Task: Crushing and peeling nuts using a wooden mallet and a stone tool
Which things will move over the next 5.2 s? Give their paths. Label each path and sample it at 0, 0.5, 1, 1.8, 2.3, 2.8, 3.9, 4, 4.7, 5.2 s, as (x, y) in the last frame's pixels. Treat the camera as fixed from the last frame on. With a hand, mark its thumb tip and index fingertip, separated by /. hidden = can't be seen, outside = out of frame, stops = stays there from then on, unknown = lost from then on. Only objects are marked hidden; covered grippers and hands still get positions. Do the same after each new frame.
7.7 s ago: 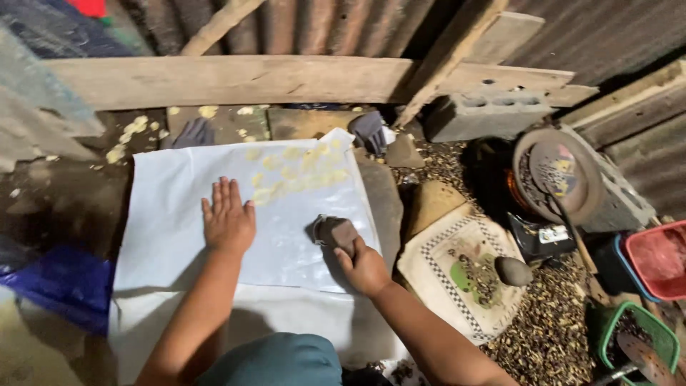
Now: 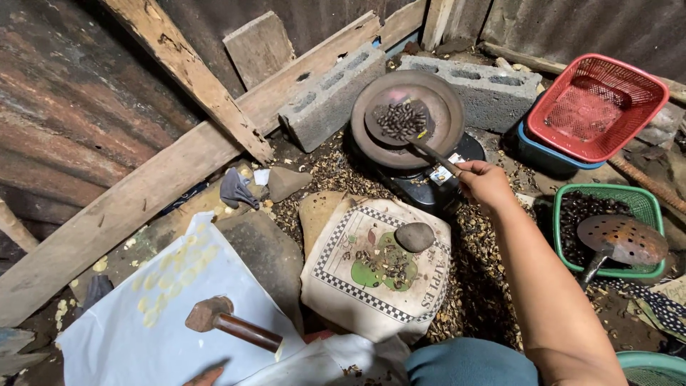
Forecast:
round grey stone: (415, 237) (415, 237) (415, 237) (415, 237) (390, 252) (374, 260) (368, 265) (367, 266) (363, 262) (349, 267)
wooden-handled spatula: (437, 158) (444, 172) stops
handful of nuts: hidden hidden (395, 142) (382, 216) (372, 270) hidden (365, 265) (365, 264) hidden hidden
right hand: (459, 172)/(460, 167) (426, 141)/(438, 137) (399, 144)/(403, 141) (424, 283)/(424, 274) (408, 264)/(409, 239) (387, 272)/(388, 251) (379, 271)/(382, 251) (380, 273)/(381, 253) (370, 270)/(375, 254) (362, 276)/(359, 254)

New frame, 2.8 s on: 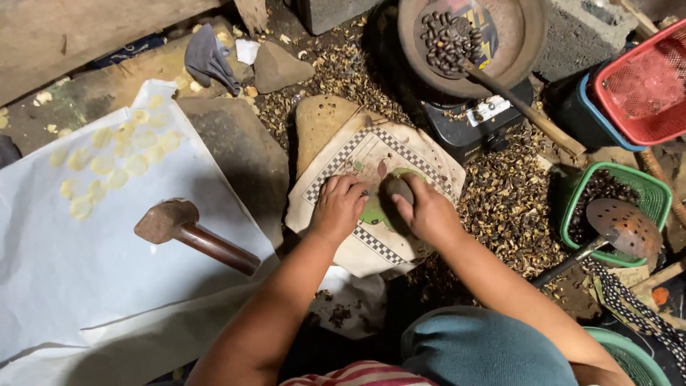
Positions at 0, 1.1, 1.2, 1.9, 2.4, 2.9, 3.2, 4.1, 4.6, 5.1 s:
round grey stone: (401, 190) (389, 193) (388, 194) (382, 188) (367, 189) (368, 187) (361, 187) (357, 183) (355, 182) (348, 187)
handful of nuts: hidden (369, 189) (370, 188) hidden hidden hidden hidden hidden (338, 188) (349, 188)
left hand: (364, 199)/(367, 186) (367, 196)/(365, 187) (369, 196)/(366, 186) (354, 198)/(355, 189) (351, 199)/(350, 182) (354, 194)/(352, 185) (347, 194)/(346, 180) (339, 197)/(339, 185) (341, 194)/(336, 179) (340, 200)/(325, 173)
right hand: (395, 204)/(401, 182) (388, 201)/(394, 181) (389, 203)/(394, 183) (380, 197)/(386, 181) (372, 202)/(373, 177) (371, 200)/(375, 177) (365, 200)/(365, 174) (360, 194)/(357, 169) (358, 192)/(360, 171) (354, 197)/(350, 172)

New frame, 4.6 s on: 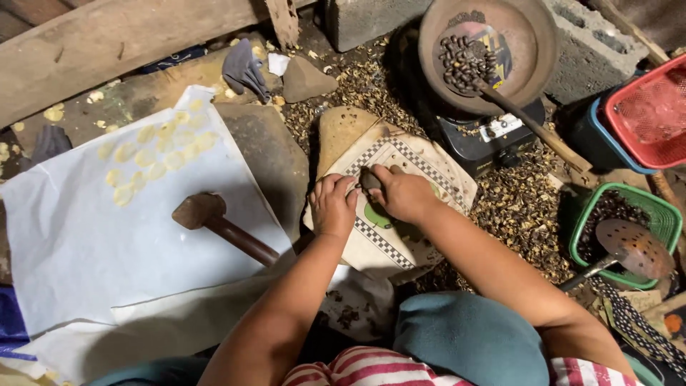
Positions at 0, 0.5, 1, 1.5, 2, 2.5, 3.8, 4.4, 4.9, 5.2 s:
hammer with wooden handle: (219, 225) (219, 225) (219, 225) (219, 225) (219, 225) (219, 225) (270, 184) (276, 138) (279, 143) (270, 121)
round grey stone: (373, 180) (366, 184) (371, 178) (414, 151) stops
handful of nuts: (357, 187) (367, 187) (378, 188) (388, 188) (378, 190) (377, 196) hidden hidden hidden hidden
left hand: (359, 193)/(356, 178) (358, 198)/(345, 172) (364, 202)/(351, 174) (350, 190)/(354, 175) (369, 186)/(372, 187) (378, 185)/(383, 184) (201, 169)/(200, 163) (223, 167)/(221, 165) (211, 195)/(205, 188) (256, 206)/(238, 188)
right hand: (376, 190)/(378, 171) (371, 194)/(369, 170) (372, 192)/(370, 171) (423, 220)/(425, 213) (396, 202)/(396, 196) (421, 197)/(420, 193) (247, 214)/(265, 196) (241, 156)/(258, 160) (242, 163)/(263, 149) (232, 148)/(257, 139)

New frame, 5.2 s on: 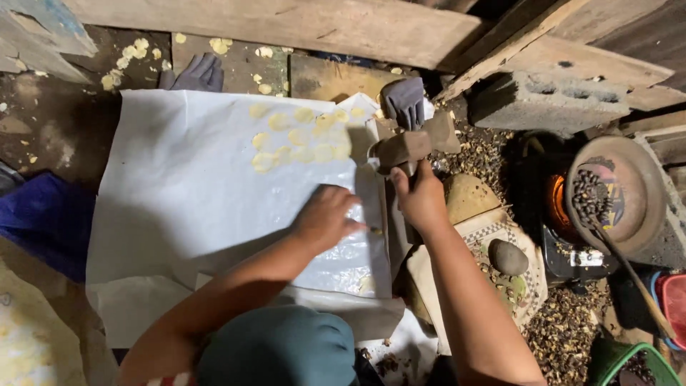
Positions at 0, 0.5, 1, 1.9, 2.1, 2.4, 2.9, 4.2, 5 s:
hammer with wooden handle: (407, 161) (390, 170) (387, 164) (368, 179) (375, 165) (370, 158) (350, 176) (318, 155) (318, 203)
handful of nuts: hidden hidden (338, 171) (322, 179) (314, 174) hidden hidden hidden hidden
left hand: (361, 228)/(357, 203) (339, 194)/(337, 187) (337, 174)/(333, 170) (321, 186)/(318, 180) (313, 178)/(313, 173) (322, 177)/(320, 170) (299, 176)/(304, 172) (277, 163)/(269, 134) (260, 174)/(260, 157)
right hand: (391, 173)/(409, 176) (376, 180)/(398, 180) (366, 175)/(388, 173) (363, 189)/(385, 189) (364, 180)/(385, 175) (356, 171)/(378, 170) (344, 187)/(364, 184) (311, 167)/(329, 161) (319, 219)/(338, 217)

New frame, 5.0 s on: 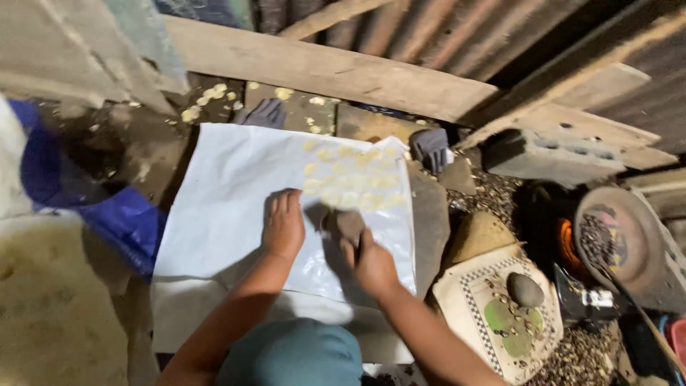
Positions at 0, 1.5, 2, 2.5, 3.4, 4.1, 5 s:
hammer with wooden handle: (349, 234) (362, 272) stops
round grey stone: (525, 289) (525, 289) (525, 289) (525, 289) (508, 308) (493, 342) (491, 342)
wooden-handled spatula: (631, 303) (676, 364) outside stops
left hand: (300, 206)/(302, 192) (334, 328)/(348, 317) unknown
right hand: (346, 249)/(362, 249) (620, 368)/(617, 362) (596, 298)/(607, 301) (571, 277)/(567, 280) (521, 332)/(530, 315) (499, 354)/(510, 334) (499, 347)/(506, 332)

